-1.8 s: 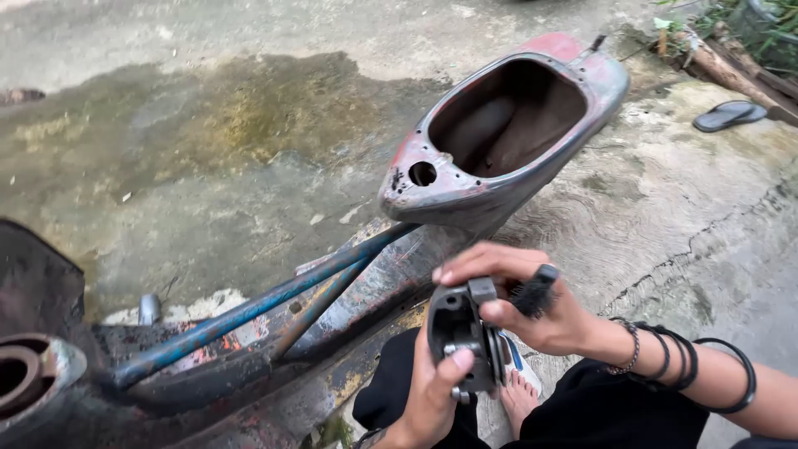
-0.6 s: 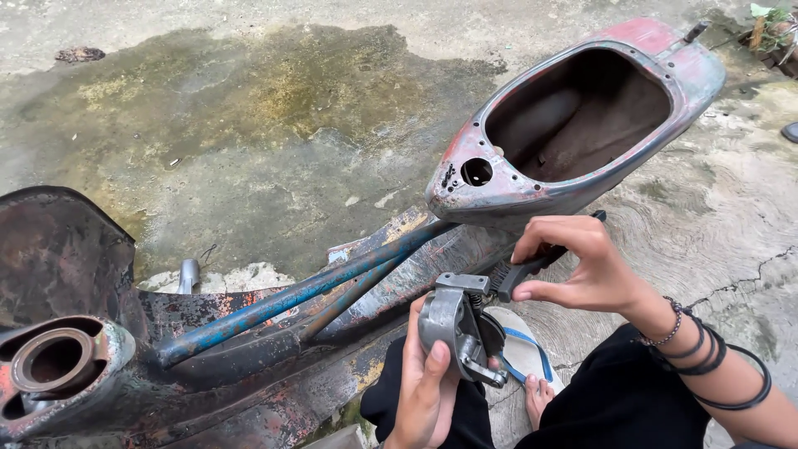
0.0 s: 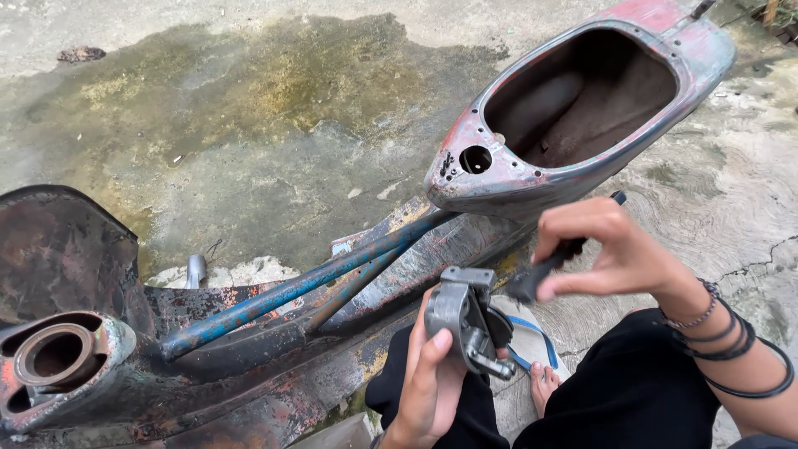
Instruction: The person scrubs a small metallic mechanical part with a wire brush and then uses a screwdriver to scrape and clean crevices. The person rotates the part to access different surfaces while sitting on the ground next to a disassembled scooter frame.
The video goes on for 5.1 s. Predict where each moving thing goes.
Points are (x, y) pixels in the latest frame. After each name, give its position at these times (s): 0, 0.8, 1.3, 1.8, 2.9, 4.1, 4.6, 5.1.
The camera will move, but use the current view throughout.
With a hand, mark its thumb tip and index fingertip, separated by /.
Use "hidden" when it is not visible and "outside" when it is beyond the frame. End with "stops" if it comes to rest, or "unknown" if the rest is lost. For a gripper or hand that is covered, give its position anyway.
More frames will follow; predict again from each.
black wire brush: (565, 248) (543, 283) (552, 275) (548, 276) (560, 248) (556, 245) (520, 286) (513, 315)
left hand: (450, 330)/(460, 290) (461, 337)/(469, 286) (457, 338)/(467, 289) (466, 344)/(473, 295) (464, 345)/(465, 288) (461, 340)/(463, 290) (442, 323)/(453, 287) (476, 346)/(436, 282)
right hand: (536, 303)/(544, 270) (527, 316)/(539, 292) (535, 312)/(545, 294) (527, 312)/(540, 296) (526, 285)/(548, 272) (516, 279)/(542, 269) (499, 305)/(519, 307) (484, 329)/(483, 313)

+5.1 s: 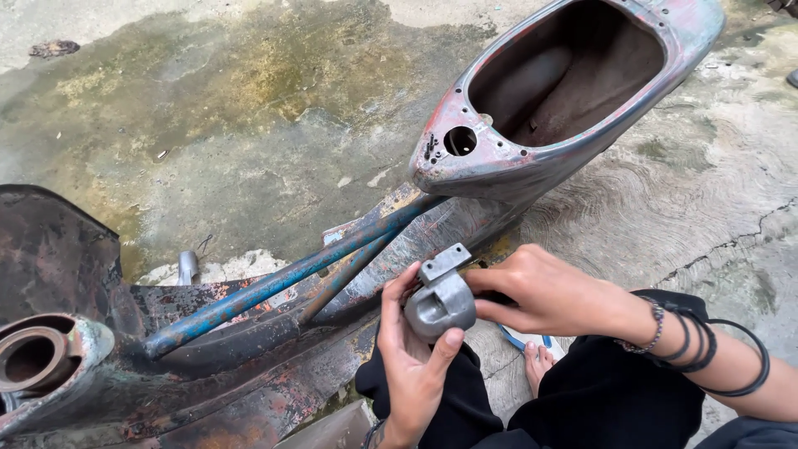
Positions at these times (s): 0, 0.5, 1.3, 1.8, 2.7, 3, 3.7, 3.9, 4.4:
grey metal mechanical part with spring: (441, 297) (430, 297) (420, 299) (424, 299) (427, 298) (457, 310) stops
black wire brush: (496, 294) (519, 273) (508, 265) (513, 265) (517, 286) (520, 290) (518, 293) (532, 282) (513, 287)
left hand: (456, 327)/(417, 265) (437, 330)/(404, 269) (407, 326)/(395, 271) (406, 322)/(393, 272) (430, 329)/(400, 271) (464, 340)/(442, 273) (464, 345)/(442, 293) (470, 343)/(445, 296) (463, 342)/(447, 299)
right hand: (467, 310)/(467, 294) (461, 306)/(484, 288) (457, 298)/(453, 288) (465, 294)/(455, 281) (472, 306)/(465, 298) (488, 306)/(515, 314) (489, 311)/(509, 326) (497, 305)/(522, 322) (487, 301)/(515, 307)

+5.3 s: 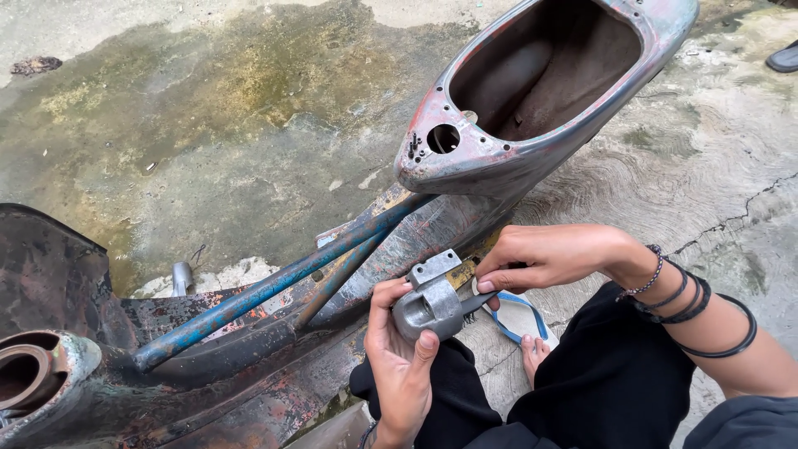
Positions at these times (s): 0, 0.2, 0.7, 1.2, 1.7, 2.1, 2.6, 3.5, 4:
grey metal mechanical part with spring: (435, 301) (432, 300) (436, 306) (407, 304) (415, 298) (420, 296) (431, 313) (441, 326) (437, 334)
black wire brush: (514, 267) (515, 267) (500, 282) (518, 253) (498, 269) (467, 275) (489, 306) (482, 314) (467, 281)
left hand: (427, 334)/(412, 291) (422, 332)/(407, 289) (427, 339)/(420, 294) (372, 335)/(373, 287) (366, 308)/(387, 267) (385, 310)/(397, 267) (407, 309)/(431, 279) (404, 310)/(431, 286) (410, 313)/(440, 301)
right hand: (478, 292)/(506, 302) (480, 292)/(509, 299) (465, 298)/(489, 301) (480, 267)/(505, 265) (480, 295)/(490, 288) (484, 367)/(432, 254) (443, 345)/(427, 267) (429, 326)/(420, 278) (434, 355)/(415, 293)

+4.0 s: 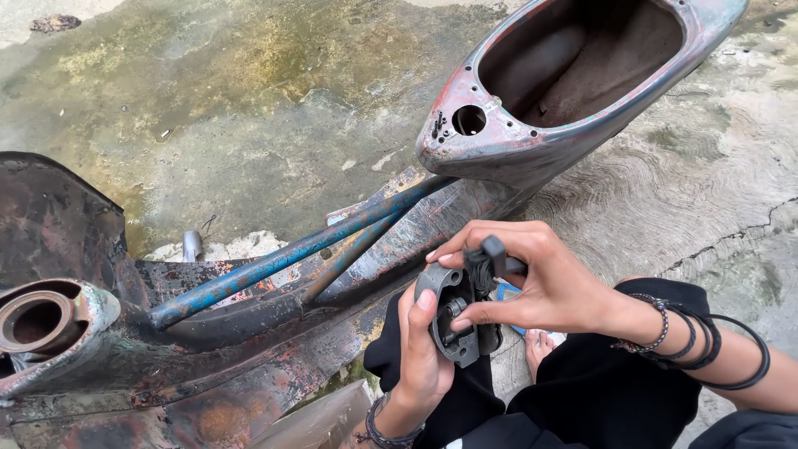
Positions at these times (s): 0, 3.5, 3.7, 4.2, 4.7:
grey metal mechanical part with spring: (456, 312) (434, 309) (445, 322) (440, 297) (446, 283)
black wire brush: (494, 259) (468, 311) (481, 318) (495, 219) (501, 223)
left hand: (428, 290)/(459, 281) (398, 305)/(452, 257) (411, 316)/(476, 271) (406, 283)/(447, 243) (421, 278)/(431, 243)

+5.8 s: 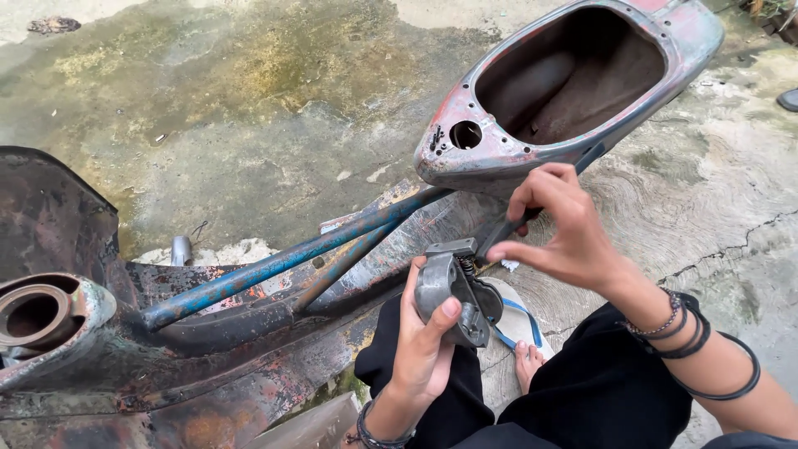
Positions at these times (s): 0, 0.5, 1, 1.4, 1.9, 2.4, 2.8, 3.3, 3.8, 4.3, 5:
grey metal mechanical part with spring: (455, 293) (439, 281) (439, 279) (445, 285) (495, 298) (559, 253) (569, 267) (574, 275) (553, 272) (554, 285) (557, 292)
black wire brush: (532, 207) (538, 196) (523, 206) (540, 335) (604, 343) (716, 180) (692, 215) (651, 236) (648, 238) (650, 238) (677, 235)
left hand: (454, 301)/(428, 257) (407, 272)/(439, 253) (430, 285)/(434, 244) (473, 310)/(447, 256) (526, 332)/(496, 268) (539, 248)/(556, 229) (533, 242)/(595, 227) (545, 251)/(563, 230) (519, 263)/(537, 235) (544, 272)/(545, 248) (552, 280)/(551, 254)
right hand: (491, 256)/(517, 218) (503, 228)/(528, 205) (506, 222)/(515, 211) (530, 348)/(536, 310) (594, 354)/(588, 310) (692, 192)/(701, 151) (666, 227)/(669, 208) (640, 246)/(637, 224) (604, 308)/(619, 260) (570, 321)/(605, 281) (583, 328)/(621, 288)

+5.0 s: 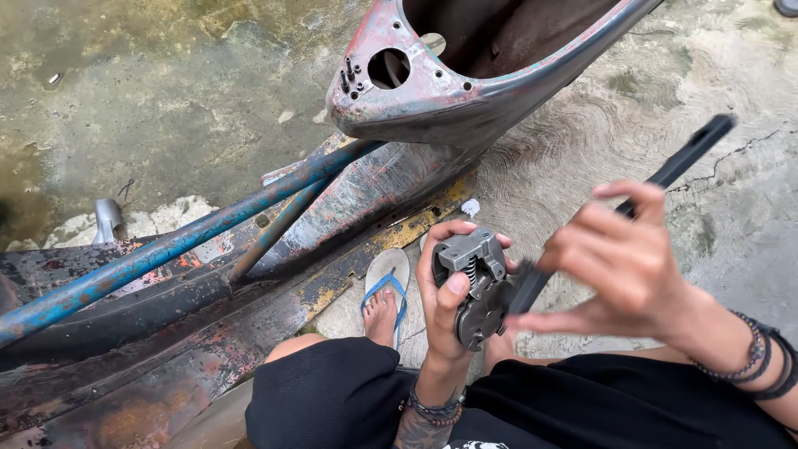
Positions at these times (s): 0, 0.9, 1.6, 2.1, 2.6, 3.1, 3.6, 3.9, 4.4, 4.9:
grey metal mechanical part with spring: (474, 287) (473, 287) (478, 287) (475, 285) (473, 287) (473, 286) (468, 288) (467, 288) (465, 297) (459, 296)
black wire brush: (617, 217) (616, 215) (614, 226) (586, 257) (578, 260) (601, 236) (601, 233) (590, 238) (610, 241) (585, 264)
left hand: (464, 277)/(473, 235) (482, 284)/(475, 237) (494, 288)/(483, 238) (480, 281)/(471, 236) (469, 282)/(469, 237) (471, 283)/(469, 236) (458, 285)/(457, 240) (454, 285)/(456, 241) (446, 296)/(452, 249) (437, 294)/(444, 247)
right hand: (498, 334)/(547, 282) (503, 331)/(551, 269) (511, 354)/(543, 289) (491, 383)/(536, 318) (497, 383)/(539, 318) (499, 361)/(542, 297) (500, 343)/(541, 282) (508, 361)/(543, 293) (515, 356)/(559, 291) (510, 380)/(543, 310)

